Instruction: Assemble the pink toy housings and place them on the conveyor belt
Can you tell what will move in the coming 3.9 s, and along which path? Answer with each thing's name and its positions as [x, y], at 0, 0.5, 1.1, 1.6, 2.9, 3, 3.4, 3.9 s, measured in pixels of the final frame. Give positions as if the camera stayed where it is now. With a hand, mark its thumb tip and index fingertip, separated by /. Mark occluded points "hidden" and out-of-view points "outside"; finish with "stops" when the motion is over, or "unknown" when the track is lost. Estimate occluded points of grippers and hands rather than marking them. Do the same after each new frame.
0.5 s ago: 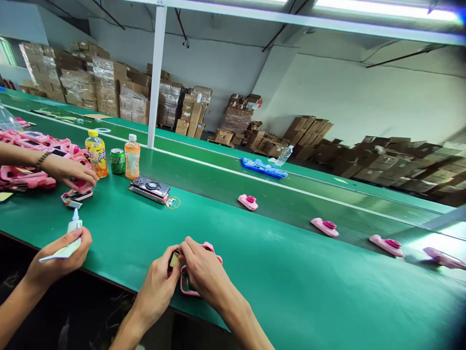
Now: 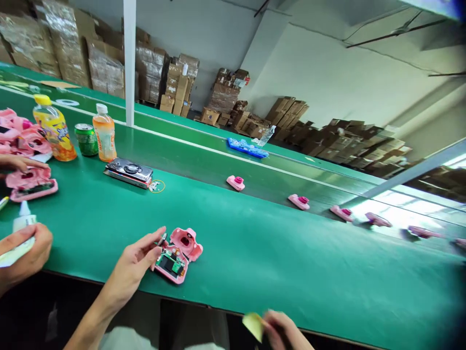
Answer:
pink toy camera housing: [177, 257] [184, 254] [182, 259] [180, 258] [169, 251] [175, 245] [176, 233] [178, 232]
left hand: [164, 244]/[166, 229] [179, 277]/[190, 262] [175, 281]/[184, 256] [171, 267]/[177, 266] [148, 268]/[149, 231] [145, 255]/[151, 220] [155, 233]/[163, 216] [157, 234]/[166, 221]

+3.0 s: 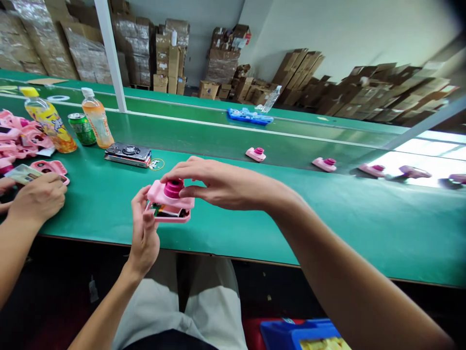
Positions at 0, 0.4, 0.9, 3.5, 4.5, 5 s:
pink toy camera housing: [170, 201] [172, 193] [172, 194] [243, 140] stops
pink toy camera housing: [49, 173] [49, 173] [49, 173] [49, 173] [49, 173] [172, 202]
yellow backing paper square: hidden hidden hidden hidden [127, 204] [146, 202]
left hand: [145, 212]/[150, 188] [153, 195]/[162, 185] [156, 197]/[165, 189] [191, 210]/[189, 209] [170, 213]/[177, 214] [152, 205]/[152, 208]
right hand: [177, 193]/[162, 188] [177, 186]/[180, 181] [183, 200]/[179, 195] [214, 147]/[220, 154] [197, 154]/[204, 160] [185, 196]/[185, 198]

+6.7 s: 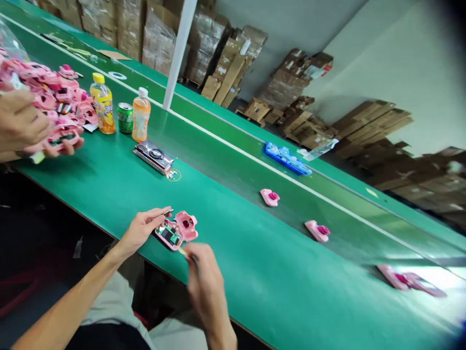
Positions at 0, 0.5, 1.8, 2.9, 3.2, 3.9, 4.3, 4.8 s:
pink toy camera housing: [176, 231] [188, 227] [175, 222] [161, 230] [159, 227] [174, 214] [178, 218] [176, 219]
left hand: [166, 215]/[171, 207] [173, 240]/[173, 235] [168, 248]/[175, 235] [162, 238]/[164, 219] [163, 204]/[171, 196] [170, 199]/[176, 197] [181, 201]/[180, 198] [181, 198]/[182, 196]
right hand: [195, 257]/[185, 251] outside/[259, 338] [177, 256]/[173, 240] [172, 213]/[181, 221] [184, 215]/[177, 199] [186, 217]/[185, 212] [190, 218]/[188, 213] [190, 218]/[189, 217]

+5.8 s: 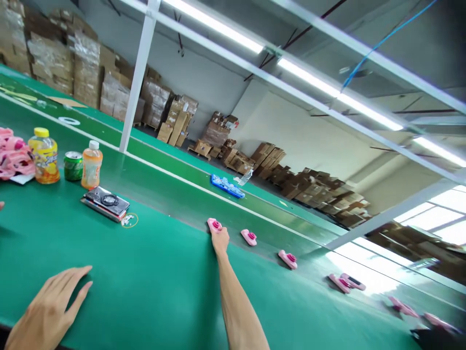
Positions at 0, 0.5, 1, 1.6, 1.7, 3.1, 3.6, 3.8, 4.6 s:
pink toy camera housing: [215, 227] [214, 246] stops
pink toy camera housing: outside outside outside outside outside outside outside outside [138, 305]
left hand: [82, 291]/[89, 272] [88, 277]/[92, 274] [80, 299]/[88, 296] [73, 307]/[82, 303] [74, 306]/[83, 301] [72, 306]/[84, 306] [32, 290]/[37, 277] [13, 265]/[29, 251] [132, 281]/[137, 271]
right hand: [214, 222]/[218, 223] [206, 231]/[209, 226] unknown

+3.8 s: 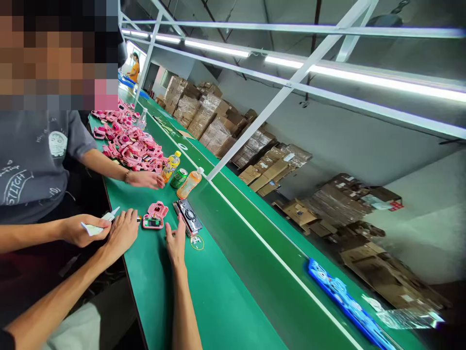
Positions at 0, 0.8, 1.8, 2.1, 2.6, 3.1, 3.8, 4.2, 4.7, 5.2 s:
pink toy camera housing: [154, 217] [195, 334] [191, 344] [191, 344] [191, 344] [196, 339] [192, 345] [190, 344] [193, 339] [190, 336]
yellow backing paper square: hidden [181, 299] [184, 314] [185, 319] outside hidden hidden hidden hidden hidden
left hand: [136, 221]/[143, 218] [186, 300]/[189, 295] [191, 319]/[192, 315] [191, 310]/[196, 318] [189, 297]/[190, 304] [190, 344]/[182, 345] [180, 341]/[188, 340] [175, 333]/[175, 339] [170, 338]/[177, 339] [163, 349]/[176, 347]
right hand: [166, 224]/[176, 213] [215, 339]/[218, 327] [194, 323]/[182, 312] [194, 318]/[184, 308] outside unknown

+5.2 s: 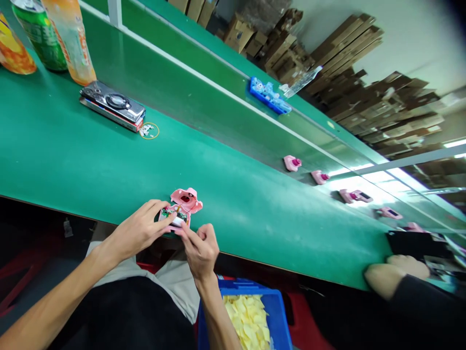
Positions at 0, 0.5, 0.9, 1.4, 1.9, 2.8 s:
pink toy camera housing: [179, 212] [180, 217] [159, 207] [154, 189] [166, 185] [190, 208]
left hand: [167, 226]/[176, 216] [164, 228]/[181, 218] [151, 202]/[154, 175] [142, 177]/[152, 164] [151, 173]/[159, 169] [174, 198]/[175, 193]
right hand: [188, 230]/[184, 224] [168, 180]/[191, 188] [179, 198]/[162, 187] [172, 187]/[178, 172] [177, 185]/[174, 179] [193, 211]/[189, 209]

